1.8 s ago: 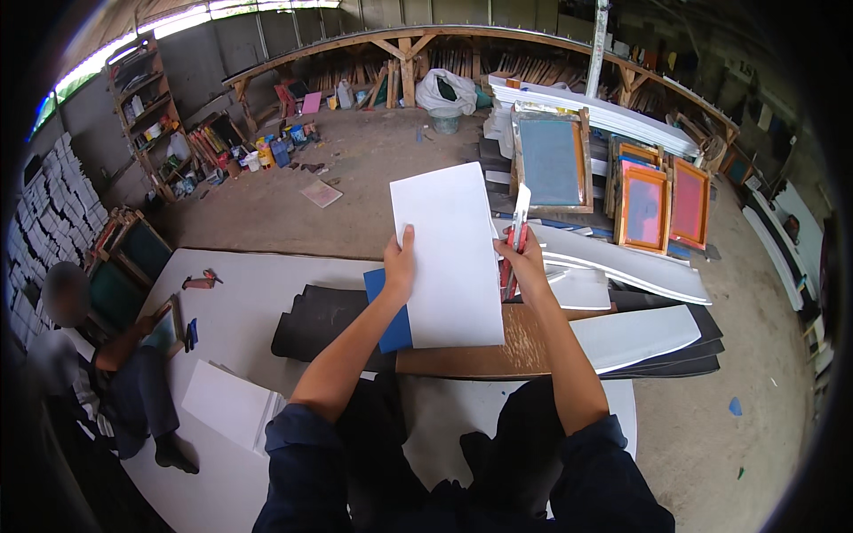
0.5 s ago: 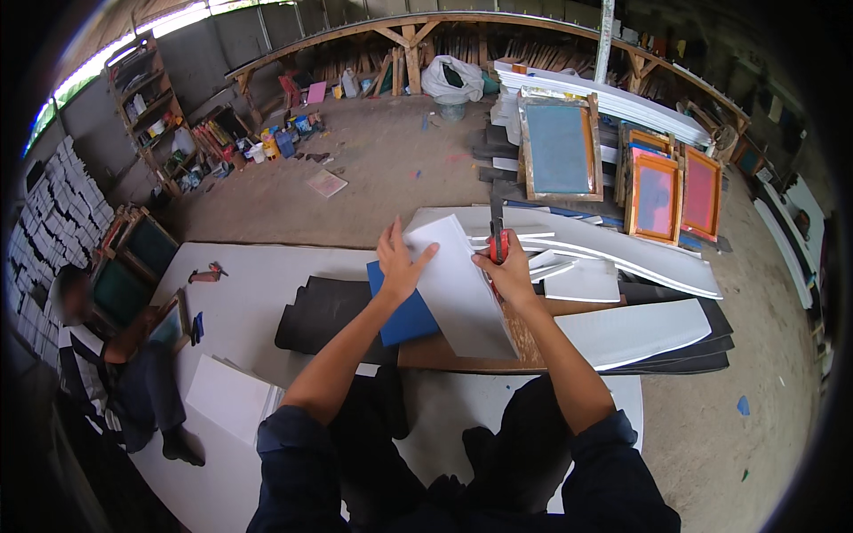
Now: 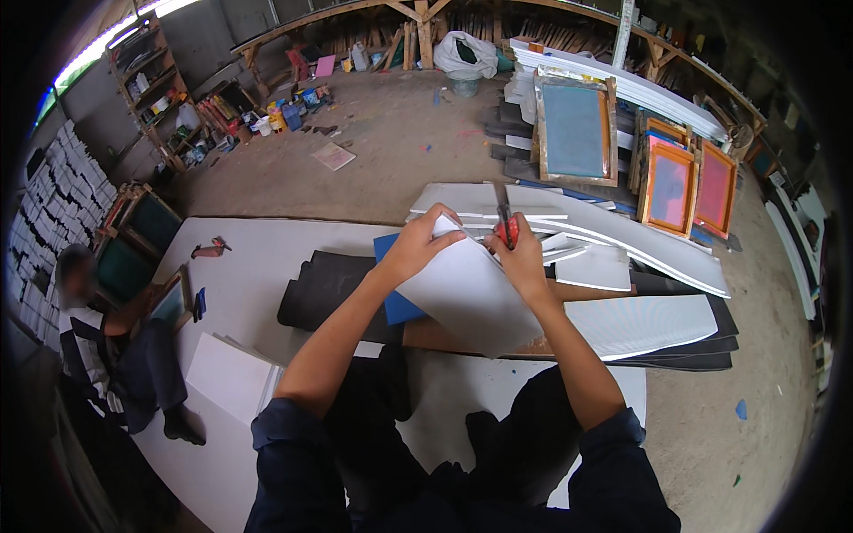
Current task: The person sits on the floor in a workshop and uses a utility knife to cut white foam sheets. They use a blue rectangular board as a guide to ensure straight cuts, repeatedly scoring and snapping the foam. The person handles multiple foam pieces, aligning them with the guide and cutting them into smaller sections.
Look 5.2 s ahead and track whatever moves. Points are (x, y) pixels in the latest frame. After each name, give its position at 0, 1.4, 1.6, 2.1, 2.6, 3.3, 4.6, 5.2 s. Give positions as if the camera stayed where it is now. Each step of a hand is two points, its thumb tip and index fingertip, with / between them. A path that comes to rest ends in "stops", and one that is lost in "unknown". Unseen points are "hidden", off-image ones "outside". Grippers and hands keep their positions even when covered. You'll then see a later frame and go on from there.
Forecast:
white rectangular foam panel: (464, 290) (446, 272) (445, 274) (496, 268) (487, 316) (483, 319) stops
red utility knife: (507, 228) (505, 237) (500, 234) (556, 243) (541, 309) (518, 303) (529, 320) (531, 342)
left hand: (462, 235)/(453, 222) (411, 200)/(408, 194) (406, 200)/(397, 188) (465, 257)/(434, 246) (476, 322)/(469, 295) (499, 303)/(503, 280) stops
right hand: (489, 238)/(503, 228) (487, 262)/(493, 242) (481, 254)/(494, 234) (526, 254)/(538, 248) (538, 312)/(542, 312) (517, 306)/(524, 308) (521, 311)/(522, 320) (530, 336)/(530, 342)

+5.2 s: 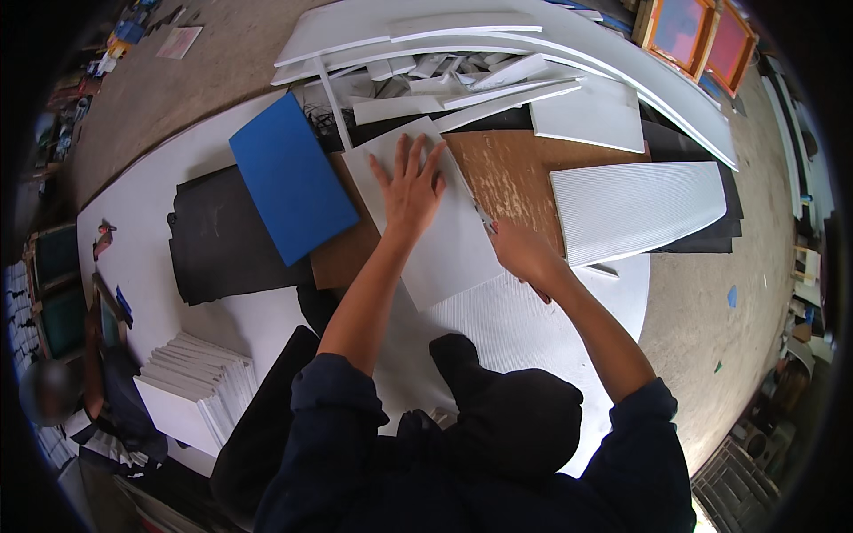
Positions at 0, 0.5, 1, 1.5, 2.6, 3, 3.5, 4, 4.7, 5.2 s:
white rectangular foam panel: (425, 216) (424, 214) (421, 214) (423, 215) (422, 201) (359, 27) (224, 149) (257, 160) (309, 203) (340, 173)
red utility knife: (504, 243) (504, 226) (467, 170) (463, 172) (535, 225) (597, 125) (432, 75) (426, 183) (425, 228) (503, 117)
left hand: (439, 175)/(442, 144) (438, 174)/(440, 144) (441, 176)/(435, 142) (440, 174)/(436, 140) (416, 217)/(370, 220) (269, 70)/(221, 48) (169, 198)/(181, 152) (215, 200)/(262, 166) (309, 181)/(371, 202) (276, 190)/(309, 172)
right hand: (502, 236)/(502, 241) (500, 227)/(509, 228) (467, 174)/(477, 179) (469, 185)/(473, 183) (524, 220)/(527, 218) (568, 81)/(565, 84) (281, 84)/(348, 14) (302, 114)/(352, 36) (339, 149)/(430, 56) (418, 100)/(481, 12)

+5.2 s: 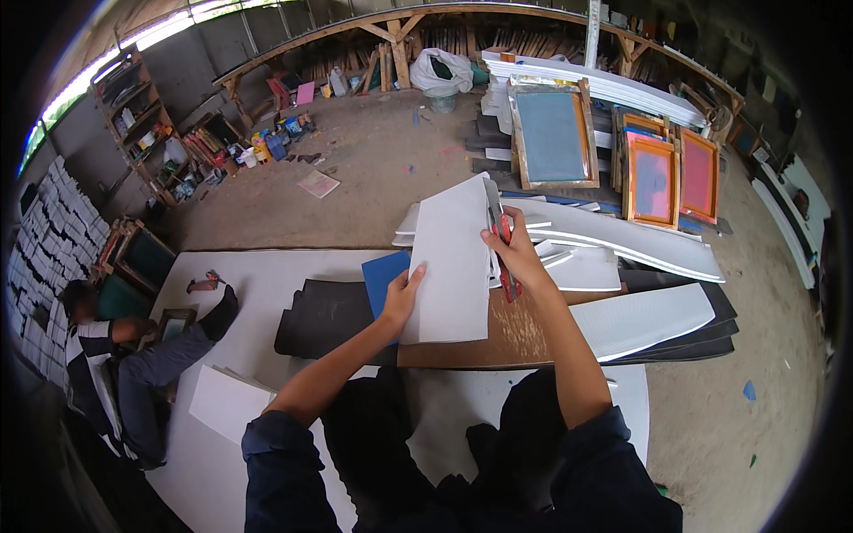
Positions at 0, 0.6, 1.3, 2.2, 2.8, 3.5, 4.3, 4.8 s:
white rectangular foam panel: (449, 264) (461, 280) (445, 298) (440, 304) (441, 307) (426, 313) (443, 317) (435, 312)
red utility knife: (504, 243) (490, 261) (507, 269) (485, 248) (490, 242) (480, 287) (466, 274) (470, 272)
left hand: (421, 266)/(428, 273) (427, 223)/(410, 208) (390, 215)/(387, 226) (377, 221)/(391, 226) (381, 222)/(398, 232) (363, 221)/(383, 231) (382, 215)/(403, 233) (374, 211)/(392, 229)
right hand: (480, 233)/(498, 211) (469, 263)/(477, 235) (494, 251)/(492, 257) (489, 254)/(482, 228) (494, 239)/(481, 240) (472, 296)/(493, 292) (459, 285)/(479, 278) (464, 284)/(485, 275)

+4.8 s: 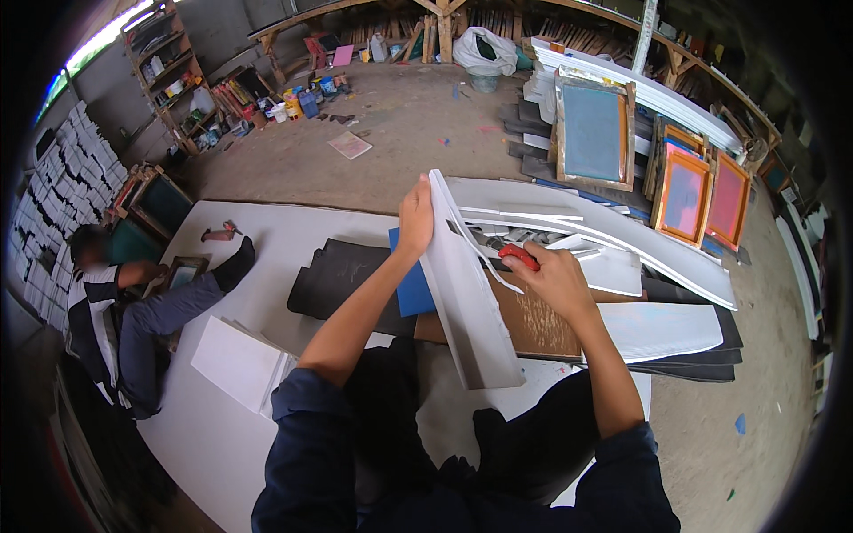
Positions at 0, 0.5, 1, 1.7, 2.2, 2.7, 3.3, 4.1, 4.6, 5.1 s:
white rectangular foam panel: (468, 288) (488, 304) (471, 300) (486, 323) (474, 311) (490, 331) (475, 328) (475, 292) (423, 268) (373, 231)
red utility knife: (513, 253) (514, 244) (520, 246) (519, 242) (525, 244) (517, 239) (524, 239) (555, 230) (512, 297) (481, 259)
thin white foam strip: (477, 245) (504, 260) (490, 255) (492, 271) (482, 270) (440, 253) (427, 251) (399, 249) (480, 306) (480, 306)
left hand: (421, 176)/(434, 197) (444, 185)/(453, 210) (438, 181)/(451, 205) (466, 196)/(475, 223) (447, 189)/(454, 221) (474, 204)/(479, 239) (473, 207)/(476, 239) (463, 212)/(452, 215) (383, 213)/(377, 218) (321, 244)/(319, 244)
right hand: (507, 264)/(527, 258) (506, 256)/(529, 249) (513, 253)/(533, 253) (513, 250)/(536, 251) (518, 252)/(540, 252) (512, 250)/(534, 248) (520, 246)/(540, 248) (546, 247)/(557, 241) (522, 312)/(525, 299) (472, 264)/(477, 250)

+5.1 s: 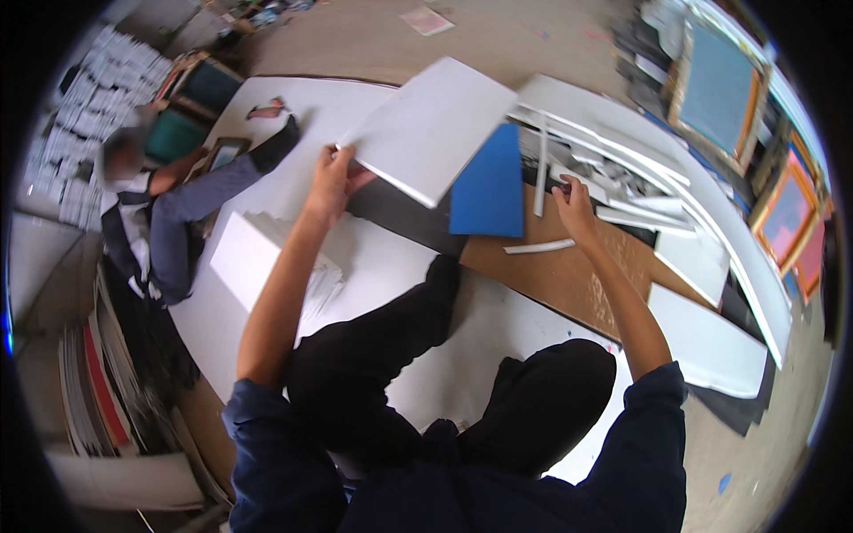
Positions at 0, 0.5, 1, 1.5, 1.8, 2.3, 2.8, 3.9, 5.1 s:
white rectangular foam panel: (429, 129) (237, 278) (251, 269) stops
red utility knife: (561, 191) (571, 211) (580, 232) (588, 253) (588, 253) (612, 264) (661, 343) (711, 442) (620, 290)
long white foam sheet: (706, 340) (706, 340) (706, 340) (706, 340) (706, 340) (706, 340) (706, 340) (718, 342) (644, 304)
thin white foam strip: (540, 248) (540, 248) (540, 248) (540, 248) (540, 248) (561, 258) (580, 193) stops
left hand: (351, 144)/(353, 141) (255, 328)/(235, 324) (271, 312)/(239, 311) (300, 230)/(284, 197) (444, 216)/(445, 198) (537, 264)/(543, 249) (618, 246)/(622, 229) (637, 257)/(652, 263) (520, 264)/(521, 236)
right hand: (549, 193)/(559, 178) (290, 267)/(280, 234) (295, 263)/(289, 240) (437, 194)/(431, 175) (608, 241)/(618, 229) (608, 293)/(624, 267) (645, 372)/(667, 357) (686, 440)/(705, 442) (607, 311)/(626, 298)

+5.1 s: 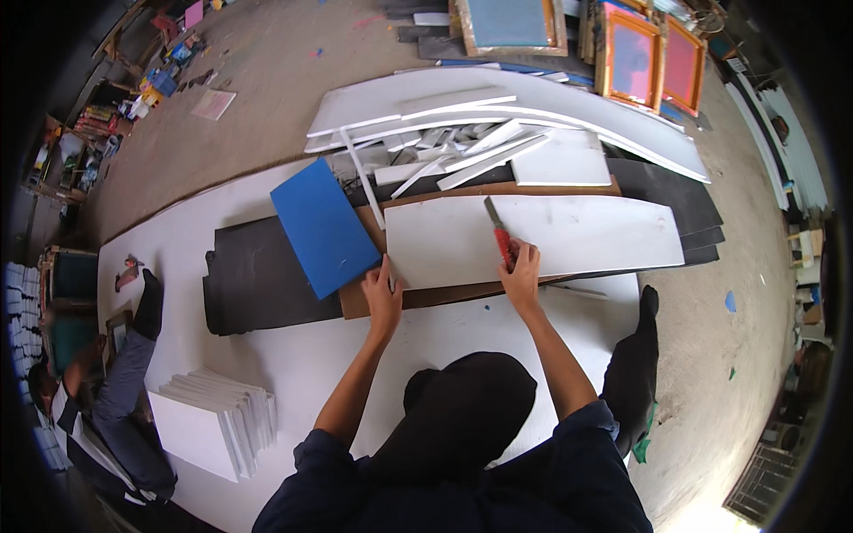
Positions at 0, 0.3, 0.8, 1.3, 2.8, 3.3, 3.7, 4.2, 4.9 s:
red utility knife: (503, 240) (497, 238) (506, 233) (570, 231) stops
blue rectangular board: (324, 227) (318, 226) (318, 212) (456, 240) (461, 245) (463, 243) (463, 243) (460, 244) (456, 247)
long white foam sheet: (533, 237) (514, 237) (525, 225) stops
left hand: (397, 279)/(381, 254) (338, 269)/(297, 278) (299, 266)/(285, 263) (395, 220)/(374, 209) (395, 252)/(387, 229) (396, 251)/(390, 228) (397, 250)/(389, 228) (391, 252)/(385, 233) (384, 253)/(379, 233)
right hand: (506, 263)/(515, 239) (496, 262)/(511, 237) (508, 250)/(519, 230) (538, 225)/(550, 213) (524, 250)/(538, 226) (543, 244)/(544, 229) (543, 246)/(544, 231) (536, 246)/(539, 237) (531, 250)/(529, 249)

